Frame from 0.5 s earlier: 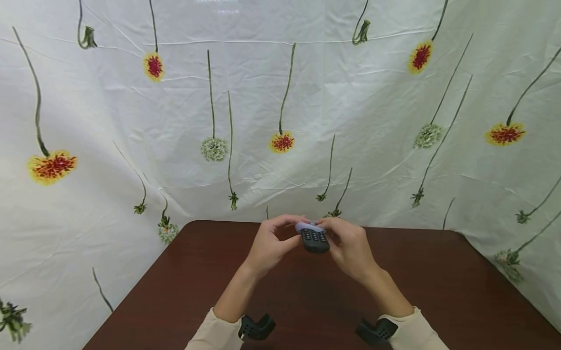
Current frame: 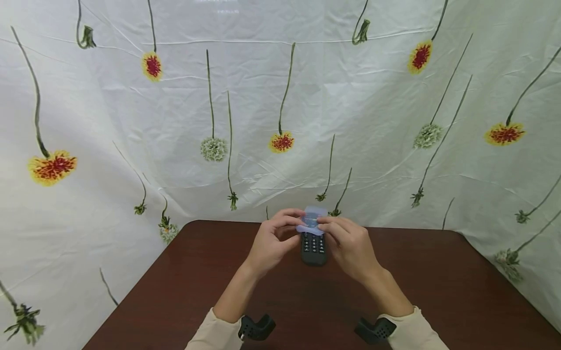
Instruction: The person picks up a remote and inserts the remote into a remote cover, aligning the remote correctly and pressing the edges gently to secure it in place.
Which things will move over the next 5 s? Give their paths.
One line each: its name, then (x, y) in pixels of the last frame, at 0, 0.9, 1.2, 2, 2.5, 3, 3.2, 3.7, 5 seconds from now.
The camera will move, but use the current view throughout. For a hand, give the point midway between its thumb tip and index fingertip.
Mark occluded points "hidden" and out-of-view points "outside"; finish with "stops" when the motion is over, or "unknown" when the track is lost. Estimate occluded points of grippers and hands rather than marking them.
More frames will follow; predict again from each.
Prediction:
black remote control: (313, 239) (312, 243) (311, 244) (309, 240) (309, 240) (310, 238) (311, 237) (308, 236) (312, 225)
translucent bluish remote cover: (313, 221) (314, 218) (313, 217) (312, 210) (311, 210) (313, 207) (314, 207) (313, 205) (316, 201)
right hand: (310, 230) (308, 230) (308, 232) (308, 230) (310, 224) (302, 230) (302, 229) (296, 238) (298, 232)

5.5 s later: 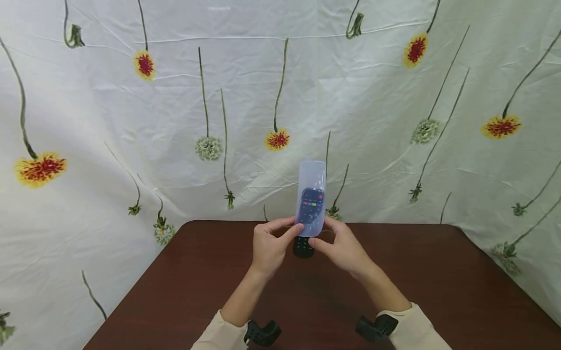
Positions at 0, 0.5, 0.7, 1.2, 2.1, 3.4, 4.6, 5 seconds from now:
black remote control: (308, 224) (307, 221) (307, 221) (316, 217) (315, 213) (311, 207) (299, 217) (301, 216)
translucent bluish remote cover: (310, 199) (307, 197) (308, 196) (314, 193) (317, 189) (311, 188) (299, 198) (301, 198)
left hand: (291, 221) (289, 219) (290, 219) (299, 225) (300, 231) (297, 229) (279, 212) (282, 214)
right hand: (296, 227) (305, 224) (305, 224) (313, 218) (313, 219) (302, 223) (291, 230) (293, 229)

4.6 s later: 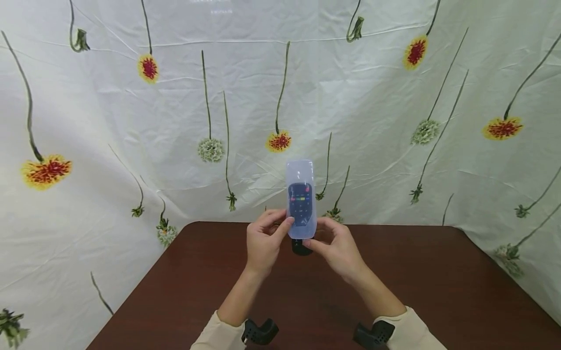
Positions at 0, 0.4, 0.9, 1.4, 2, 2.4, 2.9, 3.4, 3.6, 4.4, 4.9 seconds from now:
black remote control: (301, 219) (302, 217) (304, 217) (313, 208) (317, 206) (321, 207) (322, 212) (321, 212) (320, 211) (312, 203) (301, 213)
translucent bluish remote cover: (301, 199) (303, 199) (304, 199) (315, 190) (320, 189) (323, 191) (325, 197) (324, 198) (324, 197) (316, 190) (303, 198)
left hand: (281, 214) (283, 215) (285, 216) (287, 220) (299, 236) (301, 236) (305, 243) (303, 241) (302, 240) (295, 234) (269, 209)
right hand: (293, 231) (294, 230) (295, 230) (303, 222) (307, 219) (324, 207) (323, 213) (321, 217) (321, 216) (304, 224) (293, 234)

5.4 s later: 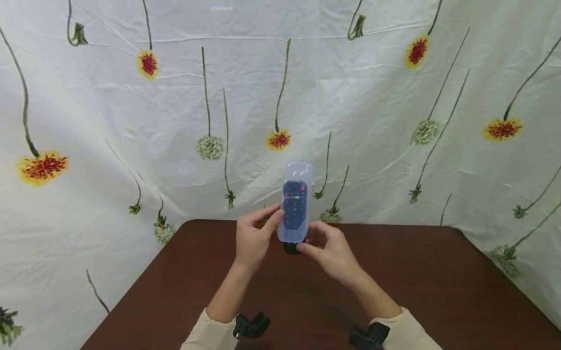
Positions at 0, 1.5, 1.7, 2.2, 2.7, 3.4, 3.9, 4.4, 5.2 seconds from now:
black remote control: (294, 217) (311, 202) (314, 200) (312, 201) (321, 206) (319, 206) (316, 204) (309, 198) (297, 212)
translucent bluish remote cover: (295, 202) (314, 191) (317, 189) (313, 190) (322, 196) (322, 197) (319, 196) (311, 189) (300, 204)
left hand: (272, 208) (285, 223) (291, 228) (293, 231) (299, 237) (298, 236) (297, 234) (293, 231) (267, 207)
right hand: (286, 238) (300, 223) (302, 221) (307, 218) (321, 211) (317, 217) (315, 217) (299, 225) (286, 239)

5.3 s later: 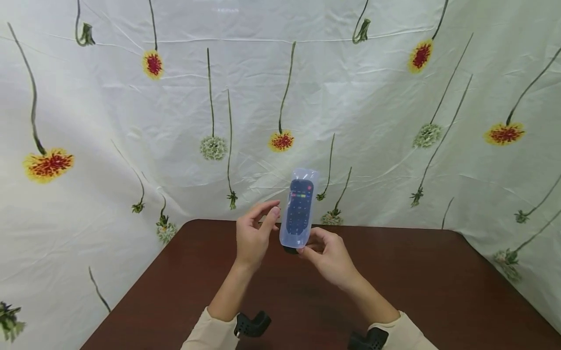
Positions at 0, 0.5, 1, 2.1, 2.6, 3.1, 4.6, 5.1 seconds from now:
black remote control: (296, 216) (293, 220) (296, 217) (299, 218) (308, 222) (318, 214) (316, 208) (313, 211)
translucent bluish remote cover: (299, 208) (295, 212) (296, 213) (299, 213) (308, 217) (318, 210) (316, 205) (313, 209)
left hand: (269, 206) (276, 210) (279, 212) (284, 215) (291, 219) (300, 227) (303, 233) (292, 220)
right hand: (286, 242) (284, 245) (285, 243) (290, 242) (303, 224) (315, 218) (311, 218) (307, 223)

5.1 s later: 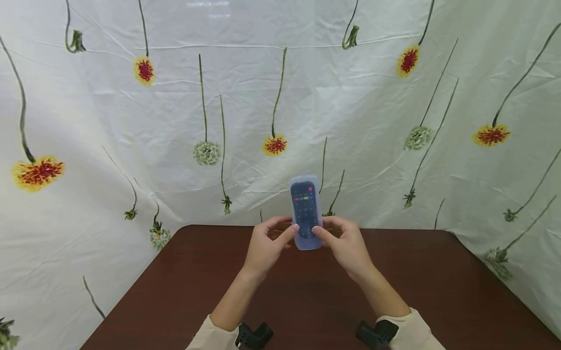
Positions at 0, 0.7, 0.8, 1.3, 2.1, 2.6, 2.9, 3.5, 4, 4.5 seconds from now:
black remote control: (306, 214) (290, 230) (288, 229) (287, 226) (286, 220) (298, 229) (305, 223) (320, 208) stops
translucent bluish remote cover: (306, 212) (290, 227) (288, 226) (287, 224) (286, 221) (298, 230) (305, 224) (320, 208) stops
left hand: (286, 223) (273, 214) (273, 214) (273, 213) (272, 213) (285, 223) (291, 226) (302, 239) stops
right hand: (301, 225) (280, 255) (280, 257) (276, 253) (280, 248) (290, 233) (297, 227) (316, 216) stops

